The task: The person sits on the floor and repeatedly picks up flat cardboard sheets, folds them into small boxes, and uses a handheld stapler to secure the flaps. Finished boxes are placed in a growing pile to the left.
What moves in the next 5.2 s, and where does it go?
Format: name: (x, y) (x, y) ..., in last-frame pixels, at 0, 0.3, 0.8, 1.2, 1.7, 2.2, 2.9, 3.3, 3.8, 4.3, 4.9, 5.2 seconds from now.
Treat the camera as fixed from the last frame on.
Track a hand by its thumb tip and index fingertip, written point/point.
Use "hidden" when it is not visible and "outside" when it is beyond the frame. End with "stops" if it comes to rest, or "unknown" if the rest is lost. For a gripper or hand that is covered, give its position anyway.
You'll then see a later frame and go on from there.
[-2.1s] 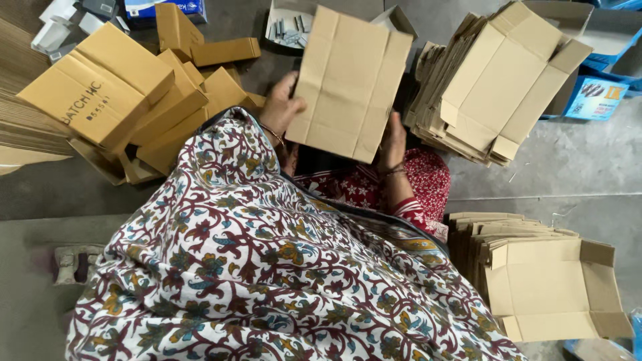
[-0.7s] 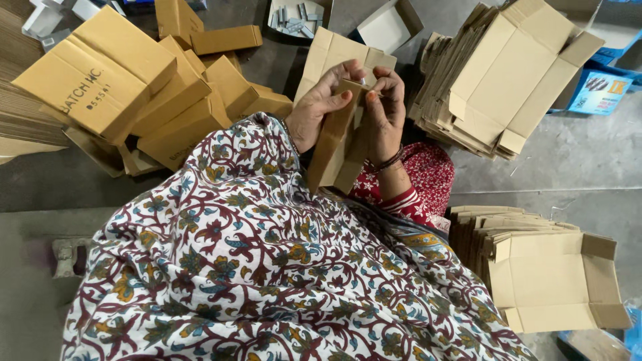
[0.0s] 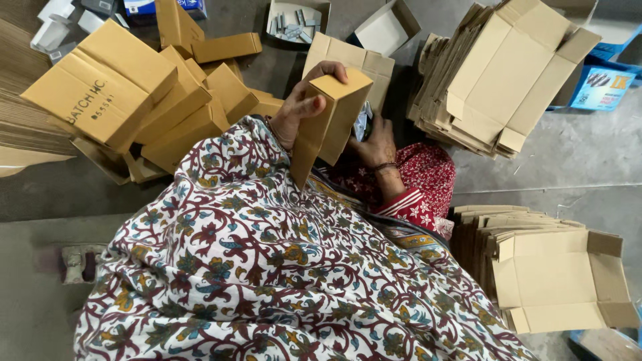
brown cardboard box blank: (329, 120) (328, 121) (332, 132) (333, 138) (332, 146) (328, 148) (363, 79) (353, 128) (353, 134) (337, 142) (339, 129) (329, 125)
metal plier stapler: (363, 122) (388, 142) (391, 157) (379, 158) (371, 188) (368, 185) (355, 88) (355, 88) (355, 88) (355, 88) (355, 88) (361, 123)
left hand: (325, 108)/(345, 86) (330, 123)/(346, 95) (341, 144)/(356, 109) (345, 159)/(359, 123) (351, 159)/(363, 131) (353, 156)/(361, 131) (328, 119)/(298, 25) (341, 121)/(360, 68) (344, 122)/(362, 102) (335, 119)/(349, 83) (331, 78)/(352, 99) (314, 82)/(338, 80)
right hand: (341, 132)/(374, 96) (403, 173)/(366, 152) (401, 200)/(368, 155) (376, 192)/(365, 175) (374, 233)/(354, 192) (361, 220)/(352, 202) (412, 91)/(388, 86) (389, 123)/(384, 112) (417, 126)/(397, 101) (355, 124)/(368, 118) (383, 91)/(382, 79) (336, 133)/(373, 96)

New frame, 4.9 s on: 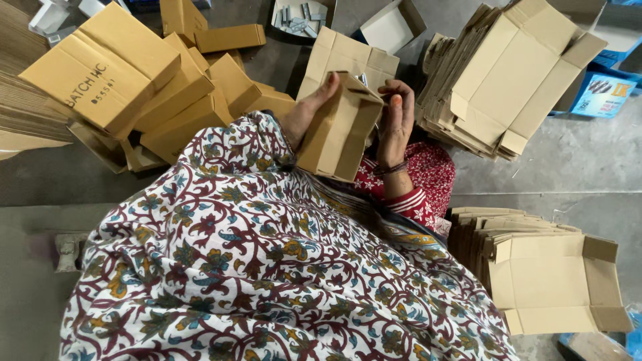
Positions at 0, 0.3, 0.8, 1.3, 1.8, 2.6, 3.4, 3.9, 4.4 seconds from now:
brown cardboard box blank: (341, 126) (331, 122) (327, 119) (328, 129) (324, 138) (328, 146) hidden hidden hidden
metal plier stapler: (362, 80) (363, 121) (393, 162) (386, 159) (361, 170) (355, 184) (388, 137) (386, 143) (386, 150)
left hand: (334, 74)/(354, 97) (318, 77)/(342, 76) (328, 121)/(345, 96) (335, 144)/(354, 113) (338, 154)/(350, 125) (342, 164)/(357, 139) unknown
right hand: (387, 89)/(386, 77) (338, 130)/(375, 94) (415, 205)/(365, 164) (397, 201)/(358, 163) (350, 201)/(338, 186) (339, 220)/(337, 205) (372, 143)/(365, 146) (365, 141)/(354, 134) (359, 142)/(348, 131)

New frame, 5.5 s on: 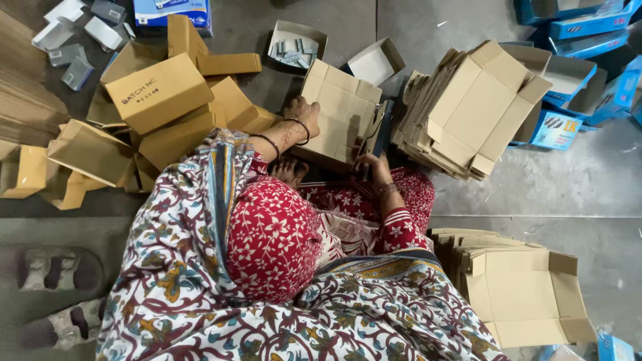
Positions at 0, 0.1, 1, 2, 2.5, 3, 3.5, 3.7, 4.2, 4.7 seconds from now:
brown cardboard box blank: (339, 112) (339, 110) (358, 71) (322, 147) (331, 147) (324, 151) (315, 129) (318, 123) (327, 146) (338, 159)
metal plier stapler: (375, 132) (376, 133) (341, 151) hidden hidden hidden (340, 129) (366, 150) (367, 187) (356, 190)
left hand: (322, 127)/(322, 103) (317, 127)/(318, 105) (326, 70)/(329, 54) (307, 82)/(324, 94) (328, 86)/(348, 81) (328, 94)/(352, 100) (303, 75)/(327, 71) (311, 107)/(330, 86) (333, 176)/(353, 133) (334, 197)/(357, 151)
right hand: (354, 145)/(354, 142) (350, 140)/(349, 139) (328, 149)/(338, 130) (355, 135)/(359, 112) (349, 111)/(360, 102) (385, 98)/(371, 78) (325, 133)/(343, 128) (372, 168)/(343, 156) (370, 231)/(344, 201) (356, 220)/(345, 199)

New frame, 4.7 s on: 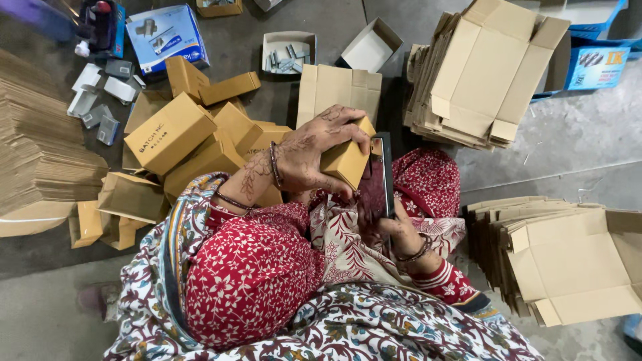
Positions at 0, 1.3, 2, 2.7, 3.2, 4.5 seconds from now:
brown cardboard box blank: (343, 160) (332, 131) stops
metal plier stapler: (376, 183) (419, 123) (394, 135) (344, 117) (304, 131) (285, 185)
left hand: (348, 199)/(362, 147) (395, 156)/(395, 127) (371, 146)/(365, 147) (350, 109)/(366, 123) (295, 103)/(330, 125) (258, 138)/(292, 92)
right hand: (382, 214)/(368, 194) (403, 146)/(444, 113) (431, 125)/(425, 119) (373, 85)/(355, 68) (345, 27)/(326, 19) (265, 9)/outside

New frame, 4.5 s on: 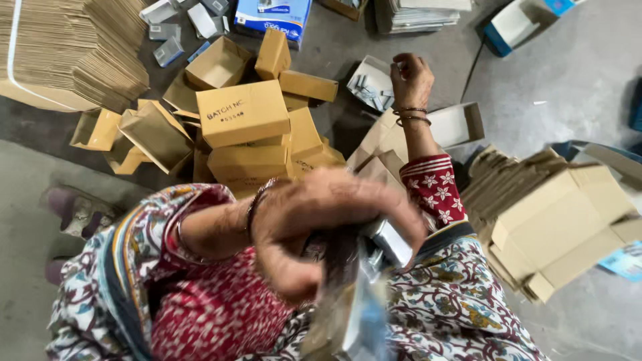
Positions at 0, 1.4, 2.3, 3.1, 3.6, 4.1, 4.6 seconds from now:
brown cardboard box blank: (379, 170) (379, 170) (379, 170) (379, 170) (379, 170) (379, 170) (365, 201)
metal plier stapler: (353, 286) (427, 206) (439, 217) (385, 212) (426, 252) (424, 177) (409, 223)
strip of staples: (398, 66) (504, 175) (494, 187) hidden hidden hidden hidden
left hand: (352, 225)/(405, 194) (461, 179)/(462, 181) (455, 201)/(470, 184) (367, 103)/(399, 152) (445, 272)/(466, 229) (437, 196)/(426, 172) (402, 177)/(395, 159)
right hand: (385, 46)/(391, 36) (499, 178)/(519, 174) (525, 180)/(570, 150) (358, 251)/(391, 251) (466, 227)/(487, 212) (424, 205)/(439, 175) (415, 229)/(390, 198)

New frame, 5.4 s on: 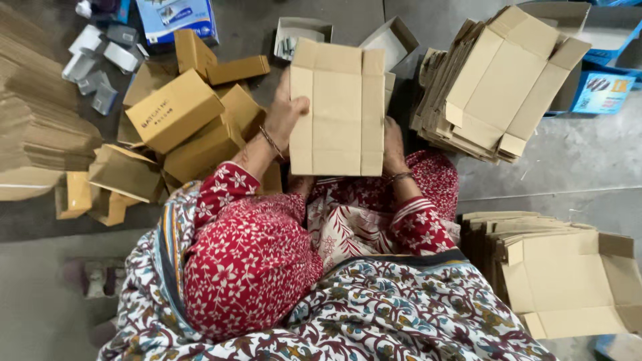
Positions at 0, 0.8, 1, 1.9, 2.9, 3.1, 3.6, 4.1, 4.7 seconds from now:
brown cardboard box blank: (338, 108) (336, 150) (341, 149) (329, 137) (336, 153) (338, 156) (337, 155) (318, 89) (358, 118)
metal plier stapler: hidden (386, 108) (386, 108) (374, 122) (367, 182) (360, 185) (358, 208) (366, 140) (356, 93)
left hand: (311, 98)/(311, 56) (321, 99)/(330, 93) (313, 98)/(330, 85) (315, 135)/(334, 109) (330, 188)/(350, 147) (332, 190)/(351, 151) (340, 181)/(354, 151) (324, 130)/(311, 54) (319, 129)/(317, 60)
right hand: (367, 94)/(377, 80) (334, 118)/(354, 99) (344, 110)/(351, 105) (370, 124)/(361, 124) (370, 222)/(349, 204) (347, 219)/(339, 213) (355, 251)/(345, 226) (342, 166)/(360, 136) (391, 109)/(380, 105)

